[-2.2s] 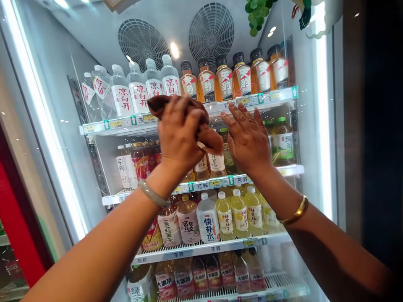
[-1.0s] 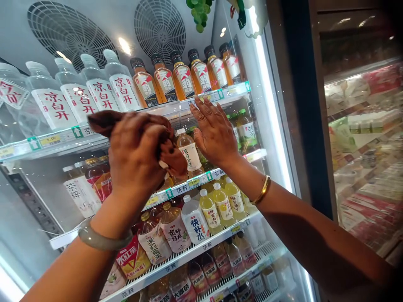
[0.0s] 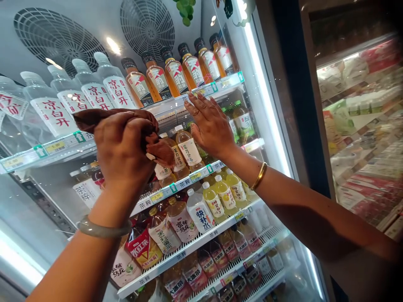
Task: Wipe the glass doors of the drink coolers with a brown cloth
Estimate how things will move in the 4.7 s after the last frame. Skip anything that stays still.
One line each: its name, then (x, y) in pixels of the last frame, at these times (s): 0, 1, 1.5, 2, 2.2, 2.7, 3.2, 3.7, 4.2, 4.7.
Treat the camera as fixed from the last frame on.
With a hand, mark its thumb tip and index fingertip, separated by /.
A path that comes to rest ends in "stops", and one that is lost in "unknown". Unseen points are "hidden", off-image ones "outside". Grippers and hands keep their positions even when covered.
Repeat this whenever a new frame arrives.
brown cloth: (131, 130) (96, 143) (98, 143) (114, 169) (120, 178) (130, 184) (116, 191) (99, 199) (70, 203) (29, 230)
left hand: (158, 143)/(154, 126) (137, 152)/(130, 136) (128, 150)/(123, 136) unknown
right hand: (195, 125)/(181, 103) (196, 125)/(181, 102) (197, 128)/(182, 104) (147, 151)/(134, 127) (144, 155)/(129, 129) (145, 155)/(131, 130) (146, 156)/(131, 131) (147, 157)/(129, 131) (110, 188)/(88, 166) (100, 202)/(74, 179)

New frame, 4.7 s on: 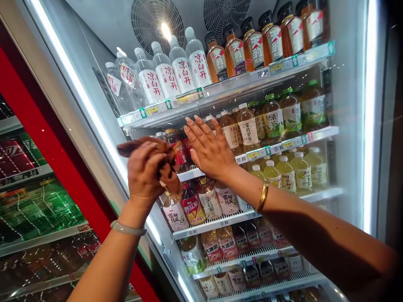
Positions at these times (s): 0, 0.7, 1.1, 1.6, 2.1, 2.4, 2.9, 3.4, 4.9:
brown cloth: (154, 158) (191, 175) (207, 169) (222, 169) (244, 159) (245, 160) (266, 158) (281, 149) (322, 134)
left hand: (171, 166)/(170, 158) (194, 177)/(195, 167) (210, 175)/(214, 165) (229, 170)/(230, 158) (266, 174)/(230, 147) (240, 183)/(226, 157) (252, 178)/(240, 157) (254, 175)/(244, 156) (304, 165)/(301, 141)
right hand: (191, 151)/(183, 127) (193, 150)/(185, 131) (224, 155)/(214, 139) (232, 161)/(222, 147) (259, 178)/(237, 160) (242, 178)/(238, 163) (267, 162)/(260, 154) (280, 156)/(275, 148) (323, 141)/(320, 132)

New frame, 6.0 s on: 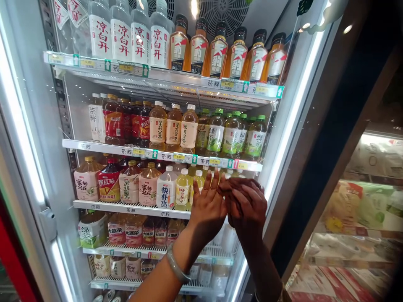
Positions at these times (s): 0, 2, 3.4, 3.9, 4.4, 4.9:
brown cloth: (238, 190) (229, 199) (168, 187) (146, 185) (129, 189) (113, 182)
left hand: (224, 199)/(226, 177) (215, 226)/(217, 200) (153, 198)/(154, 175) (134, 198)/(136, 177) (119, 198)/(114, 175) (109, 196)/(92, 173)
right hand: (236, 196)/(236, 190) (227, 214)/(229, 200) (167, 201)/(164, 190) (146, 201)/(140, 189) (127, 204)/(121, 193) (112, 198)/(105, 186)

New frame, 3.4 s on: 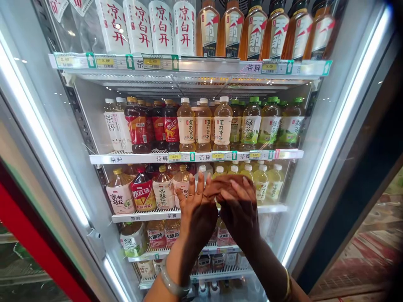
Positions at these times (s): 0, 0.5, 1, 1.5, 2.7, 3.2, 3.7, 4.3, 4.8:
brown cloth: (225, 188) (202, 190) (185, 197) (167, 193) (150, 197) (124, 193) (120, 201) (122, 203) (138, 207)
left hand: (209, 201)/(210, 178) (190, 205)/(192, 184) (173, 207)/(169, 185) (161, 207)/(147, 187) (120, 211)/(100, 192) (110, 216)/(92, 198) (101, 225)/(84, 207) (103, 233)/(89, 214) (110, 238)/(99, 220)
right hand: (227, 203)/(227, 192) (206, 206)/(202, 196) (186, 212)/(181, 203) (170, 209)/(164, 198) (147, 210)/(139, 200) (122, 209)/(111, 198) (116, 218)/(104, 208) (119, 225)/(108, 214) (132, 226)/(122, 215)

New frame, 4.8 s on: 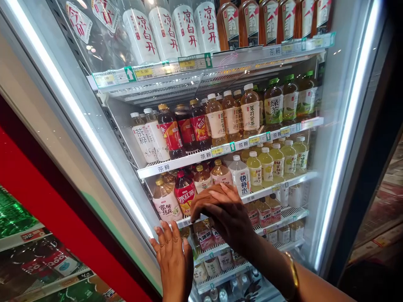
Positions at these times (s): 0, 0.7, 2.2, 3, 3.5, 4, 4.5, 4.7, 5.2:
brown cloth: (210, 200) (214, 214) (268, 186) (312, 165) (328, 161) (342, 163) (340, 165) (339, 166) (327, 179)
left hand: (181, 241)/(172, 225) (199, 235)/(196, 218) (259, 206)/(262, 186) (286, 201)/(292, 179) (305, 197)/(312, 174) (316, 198)/(319, 175) (329, 198)/(330, 175) (331, 193)/(334, 172) (322, 191)/(323, 173)
right hand: (212, 218)/(204, 209) (223, 227)/(214, 222) (277, 197)/(272, 190) (309, 177)/(313, 166) (323, 174)/(328, 164) (338, 175)/(343, 163) unknown

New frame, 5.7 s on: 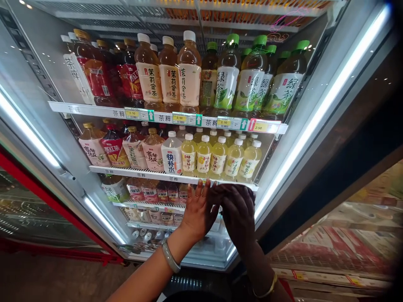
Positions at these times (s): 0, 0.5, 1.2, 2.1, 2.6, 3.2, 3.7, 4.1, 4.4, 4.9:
brown cloth: (228, 195) (228, 187) (262, 195) (203, 168) (168, 170) (155, 175) (137, 175) (119, 149) (111, 158) (84, 150)
left hand: (215, 204)/(215, 187) (213, 199)/(212, 182) (209, 192)/(209, 174) (181, 179)/(173, 161) (158, 177)/(149, 157) (133, 173)/(118, 151) (117, 175)/(104, 154) (106, 173)/(87, 151) (90, 173)/(63, 152) (78, 172)/(51, 150)
right hand: (226, 208)/(224, 200) (227, 200)/(227, 191) (255, 199)/(268, 186) (203, 181)/(202, 170) (171, 182)/(165, 172) (152, 184)/(145, 174) (140, 185)/(132, 173) (116, 166)/(111, 150) (109, 170)/(105, 155) (85, 165)/(74, 150)

